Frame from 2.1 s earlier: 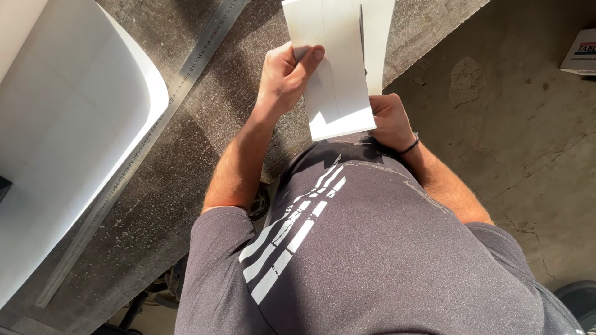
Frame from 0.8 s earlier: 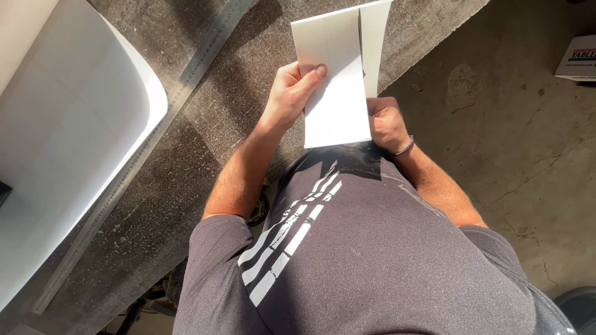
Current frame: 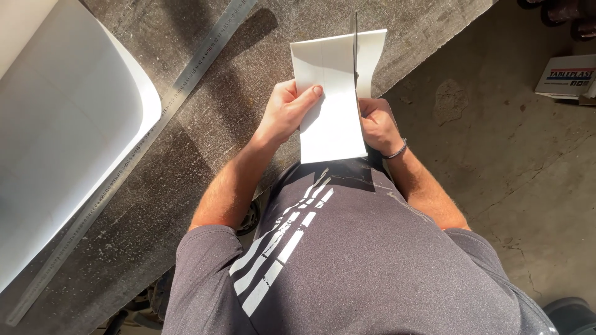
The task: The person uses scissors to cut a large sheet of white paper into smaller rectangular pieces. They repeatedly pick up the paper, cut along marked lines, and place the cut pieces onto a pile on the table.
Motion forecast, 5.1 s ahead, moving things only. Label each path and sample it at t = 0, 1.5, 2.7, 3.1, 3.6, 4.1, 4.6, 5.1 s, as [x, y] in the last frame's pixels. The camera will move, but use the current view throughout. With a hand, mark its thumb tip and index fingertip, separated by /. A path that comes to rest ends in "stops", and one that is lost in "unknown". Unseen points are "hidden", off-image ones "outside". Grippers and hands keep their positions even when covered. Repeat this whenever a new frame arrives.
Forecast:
scissors with brass handles: [356, 74] [388, 39] [386, 51] [395, 53] [407, 57] [407, 56] [461, 111] [417, 102]
white paper sheet: [329, 98] [280, 75] [367, 122] stops
white paper strip: hidden [353, 44] [362, 62] [363, 58] [369, 61] [371, 59] outside hidden
left hand: [321, 81]/[319, 95] [256, 59]/[237, 44] [339, 20]/[340, 18] [329, 26]/[337, 24] [329, 42]/[332, 38] [331, 34]/[325, 47] outside outside
right hand: [339, 109]/[350, 123] [368, 87]/[365, 89] [387, 74]/[401, 64] [393, 78]/[411, 68] [407, 78]/[421, 70] [396, 86]/[418, 71] [421, 115]/[419, 117] [382, 121]/[382, 123]

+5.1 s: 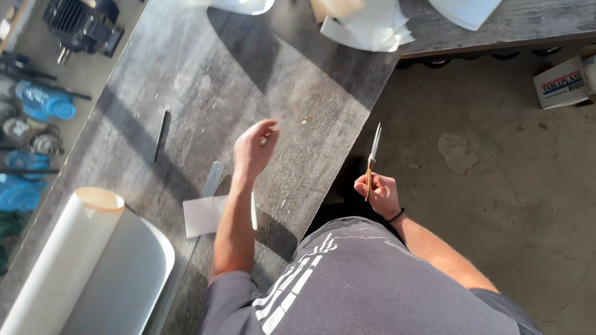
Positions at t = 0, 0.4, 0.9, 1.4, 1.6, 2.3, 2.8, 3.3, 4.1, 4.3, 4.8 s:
scissors with brass handles: [372, 161] [288, 188] [249, 206] [261, 204] [285, 195] [298, 192] [279, 183] [273, 186] [273, 188] [273, 188] [280, 187]
white paper sheet: [214, 215] [214, 215] [210, 210] [215, 207] [241, 200] [251, 166] [218, 163] [227, 160] [231, 165] stops
left hand: [276, 131]/[276, 121] [181, 213]/[172, 205] [202, 186]/[203, 184] [205, 183]/[202, 177] [193, 183]/[186, 172] [266, 187]/[270, 181] [237, 178]/[241, 172] [250, 179]/[257, 177] stops
right hand: [353, 186]/[357, 187] [280, 212]/[279, 194] [265, 205]/[249, 195] [269, 204]/[260, 197] [275, 204]/[279, 193] [280, 193]/[287, 175] [283, 218]/[289, 209] [278, 218]/[284, 208] [275, 220]/[284, 210] [275, 220]/[284, 210] [289, 219]/[289, 212]

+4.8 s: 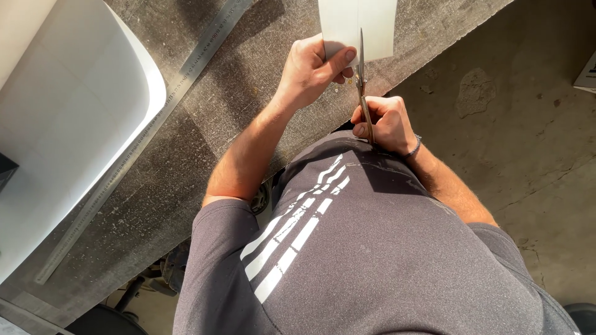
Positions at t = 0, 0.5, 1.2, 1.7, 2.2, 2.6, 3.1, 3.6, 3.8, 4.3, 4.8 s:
scissors with brass handles: [361, 84] [361, 84] [360, 87] [359, 86] [360, 85] [357, 91] [356, 92] [359, 92] [360, 93] [359, 97] [363, 88]
white paper sheet: [357, 20] [351, 24] [348, 32] [344, 33] [342, 30] [331, 35] [326, 35] [332, 37] [332, 38] [326, 45] [335, 46]
left hand: [353, 56]/[348, 62] [351, 57]/[347, 69] [350, 60]/[346, 73] [347, 56]/[344, 69] [346, 60]/[344, 66] [318, 36]/[318, 51] [317, 37]/[318, 51] [332, 54]/[332, 69] [333, 55]/[332, 70] [316, 40]/[318, 63] [333, 50]/[330, 72]
right hand: [352, 132]/[356, 123] [348, 133]/[358, 126] [350, 134]/[360, 129] [351, 133]/[361, 129] [349, 132]/[360, 129] [351, 138]/[359, 134] [349, 139]/[359, 135] [349, 135]/[361, 132] stops

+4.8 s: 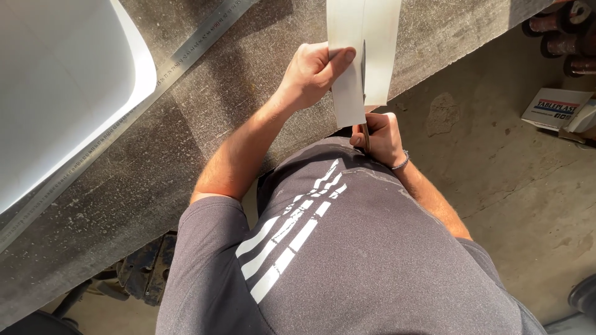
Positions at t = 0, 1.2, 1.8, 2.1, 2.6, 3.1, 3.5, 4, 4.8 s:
white paper sheet: [352, 51] [348, 64] [347, 71] [346, 73] [346, 85] [350, 94] [345, 98] [340, 98] [346, 101]
left hand: [351, 55]/[340, 76] [344, 50]/[335, 74] [345, 53]/[340, 73] [344, 55]/[343, 74] [342, 44]/[330, 70] [348, 54]/[341, 77] [345, 55]/[340, 77] [343, 54]/[341, 74] [346, 60]/[350, 77]
right hand: [347, 139]/[356, 140] [348, 140]/[348, 131] [348, 136]/[347, 125] [352, 135]/[347, 126] [351, 133]/[347, 124] [351, 134]/[350, 125] [349, 127]/[353, 130] [343, 133]/[346, 127] [354, 125]/[353, 129]

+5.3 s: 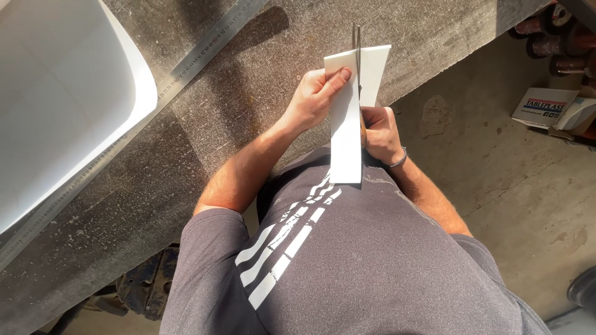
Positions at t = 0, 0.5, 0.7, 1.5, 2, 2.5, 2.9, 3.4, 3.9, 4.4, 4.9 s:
scissors with brass handles: [359, 87] [412, 70] [473, 75] [456, 121] [501, 110] [502, 114] [501, 99] [482, 85] [480, 85] [488, 88] [497, 104]
white paper sheet: [346, 116] [340, 94] [350, 98] [419, 7] outside outside outside outside outside outside outside
white paper strip: hidden [375, 72] [375, 65] outside outside outside outside outside outside outside outside
left hand: [350, 72]/[349, 98] [338, 57]/[337, 69] [352, 66]/[349, 44] [399, 3]/outside outside outside outside outside outside outside outside
right hand: [340, 127]/[361, 137] [383, 111]/[375, 113] [436, 111]/[413, 110] [428, 141]/[425, 145] [476, 134]/[474, 136] [481, 129]/[478, 139] [482, 121]/[475, 126] [462, 111]/[459, 117] [462, 110]/[459, 114] [469, 111]/[467, 114] [472, 124]/[468, 128]

